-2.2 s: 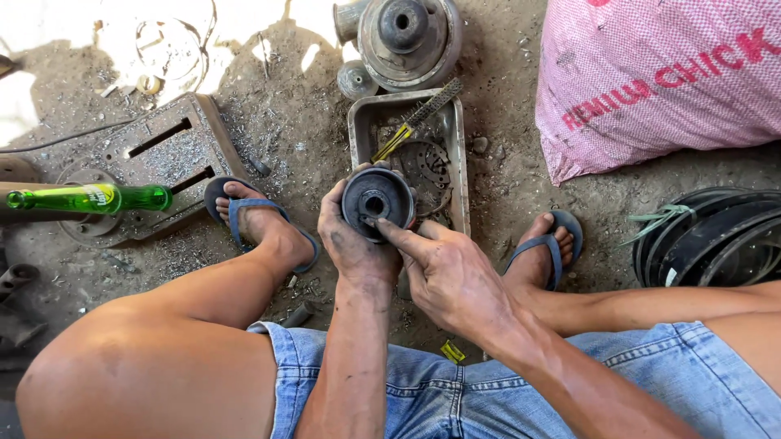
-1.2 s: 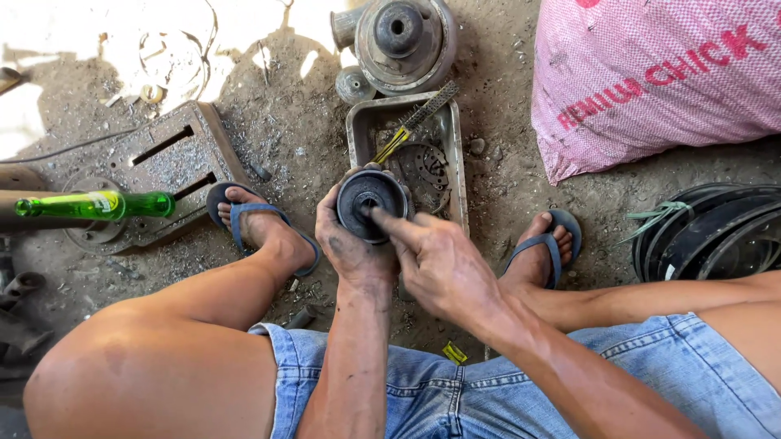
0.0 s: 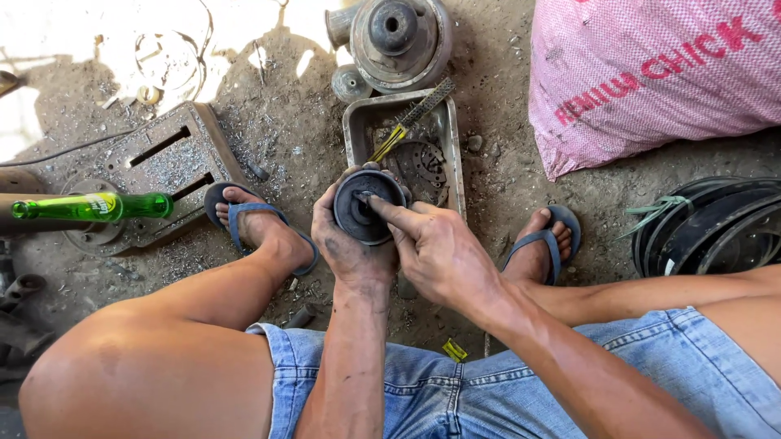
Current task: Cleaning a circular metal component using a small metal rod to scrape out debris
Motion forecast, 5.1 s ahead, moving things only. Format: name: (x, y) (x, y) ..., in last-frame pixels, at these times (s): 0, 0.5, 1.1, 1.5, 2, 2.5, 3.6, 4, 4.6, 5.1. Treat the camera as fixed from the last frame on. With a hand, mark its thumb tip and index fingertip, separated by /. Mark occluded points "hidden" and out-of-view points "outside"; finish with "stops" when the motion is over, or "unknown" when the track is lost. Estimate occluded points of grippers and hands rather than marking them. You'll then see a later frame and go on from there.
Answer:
thin metal scraping rod: (362, 198) (357, 204) (374, 189) (362, 208) (374, 196) (365, 204) (356, 219) (364, 200) (369, 198) (360, 211)
left hand: (333, 195)/(355, 176) (323, 197)/(348, 174) (336, 179)/(363, 163) (340, 183)/(360, 167) (335, 194)/(358, 176) (330, 195)/(354, 174) (333, 191)/(360, 169) (334, 192)/(360, 171) (329, 175)/(363, 162) (333, 189)/(363, 174)
right hand: (391, 224)/(369, 210) (389, 229)/(365, 214) (408, 210)/(381, 194) (395, 229)/(368, 216) (399, 221)/(378, 212) (396, 225)/(373, 214) (390, 230)/(365, 217) (394, 221)/(369, 207) (404, 217)/(380, 201) (393, 232)/(367, 218)

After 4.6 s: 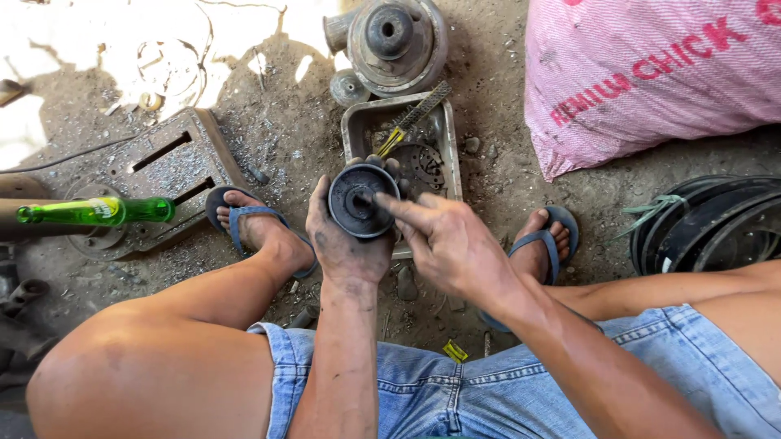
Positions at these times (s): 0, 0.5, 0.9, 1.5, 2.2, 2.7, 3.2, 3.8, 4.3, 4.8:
thin metal scraping rod: (367, 198) (358, 211) (359, 215) (360, 206) (353, 218) (358, 215) (375, 193) (371, 198) (358, 209) (360, 210)
left hand: (328, 176)/(361, 163) (332, 190)/(361, 174) (338, 187)/(365, 175) (343, 184)/(369, 174) (342, 179)/(361, 171) (331, 187)/(356, 171) (338, 186)/(359, 180) (341, 195)/(363, 174) (338, 192)/(364, 172) (355, 185)/(374, 163)
right hand: (401, 215)/(378, 200) (391, 231)/(366, 218) (391, 230)/(367, 219) (391, 227)/(368, 215) (389, 230)/(364, 218) (388, 231)/(364, 217) (405, 210)/(383, 198) (399, 224)/(379, 215) (392, 233)/(367, 220) (389, 233)/(364, 222)

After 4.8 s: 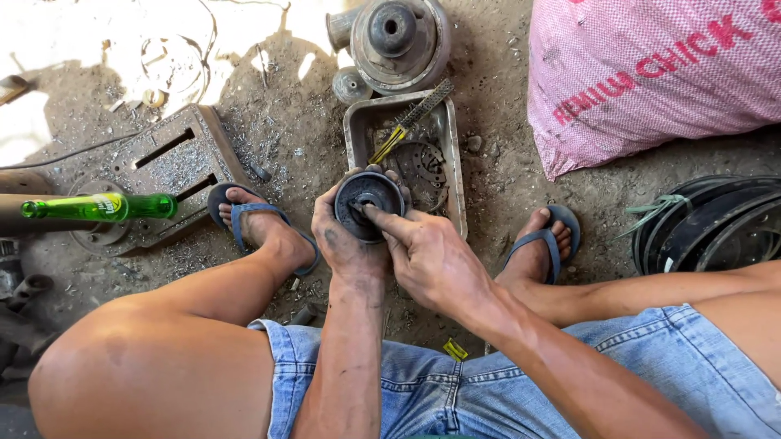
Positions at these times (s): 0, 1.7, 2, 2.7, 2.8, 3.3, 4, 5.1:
round dark metal cup with center hole: (369, 206) (264, 30) (333, 35) (373, 167) (364, 174) (357, 191) (357, 185) (355, 185)
thin metal scraping rod: (359, 207) (510, 105) (516, 98) (427, 170) (407, 204) (356, 218) (347, 198) (343, 200)
left hand: (354, 183)/(374, 160) (307, 5)/(243, 8) (369, 37)/(334, 17) (333, 140)/(384, 117) (325, 151)/(369, 124) (328, 166)/(377, 156) (322, 170)/(361, 146) (320, 171)/(346, 148)
right hand: (388, 230)/(363, 220) (526, 133)/(504, 96) (523, 119)/(504, 90) (446, 196)/(416, 162) (433, 222)/(397, 190) (395, 243)/(359, 216) (382, 225)/(353, 199) (380, 231)/(350, 205)

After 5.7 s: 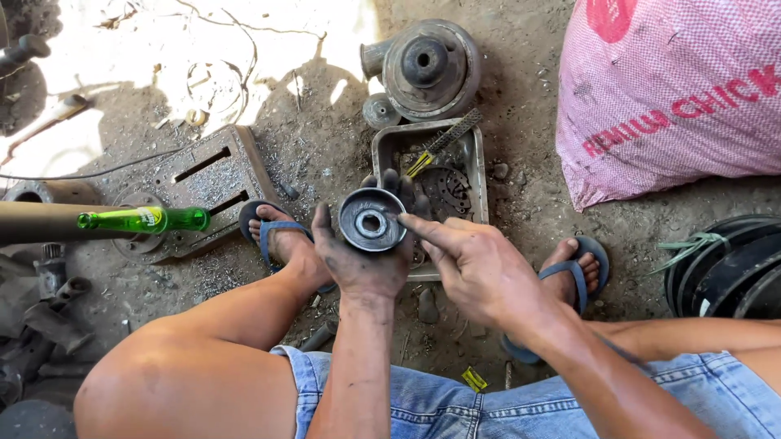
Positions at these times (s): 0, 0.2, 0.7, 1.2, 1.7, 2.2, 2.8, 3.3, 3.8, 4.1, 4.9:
round dark metal cup with center hole: (372, 221) (379, 218) (379, 222) (371, 225) (366, 223) (383, 221) (381, 225) (370, 227) (382, 228) stops
thin metal scraping rod: (398, 218) (387, 245) (370, 243) (369, 250) (375, 221) (381, 247) (367, 237) (380, 251) (379, 223) (442, 214) (375, 241)
left hand: (321, 189)/(359, 184) (343, 191)/(366, 179) (345, 204)/(368, 189) (338, 208)/(356, 192) (338, 203)/(355, 186) (353, 196)/(375, 183) (348, 207)/(370, 190) (349, 208)/(372, 191) (351, 205)/(374, 190) (321, 202)/(356, 185) (354, 218)/(371, 200)
right hand: (427, 234)/(403, 217) (426, 255)/(400, 243) (405, 264)/(380, 253) (404, 268)/(374, 254) (409, 245)/(384, 225) (421, 262)/(393, 248) (402, 266)/(373, 247) (420, 273)/(387, 257) (417, 247)/(388, 232) (467, 242)/(436, 209) (403, 277)/(374, 248)

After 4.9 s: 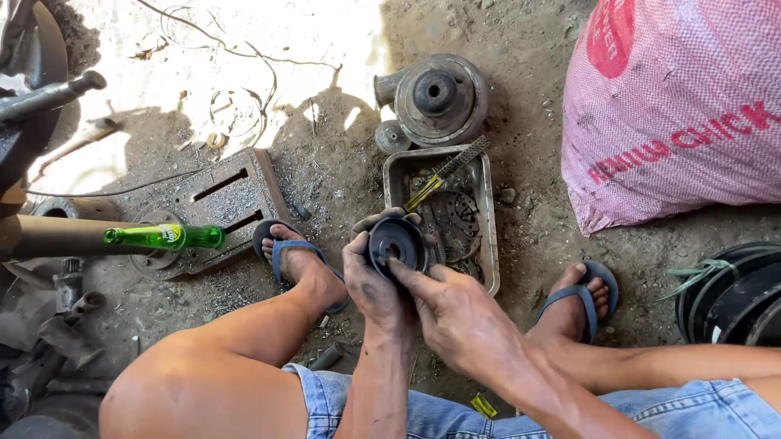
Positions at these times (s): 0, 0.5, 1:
round dark metal cup with center hole: (397, 249) (384, 247) (375, 245)
thin metal scraping rod: (386, 260) (378, 268) (392, 245)
left hand: (366, 237)/(383, 220) (355, 240)/(362, 222) (357, 230)/(380, 212)
right hand: (413, 294)/(385, 266) (411, 296)/(382, 268) (421, 276)/(398, 244)

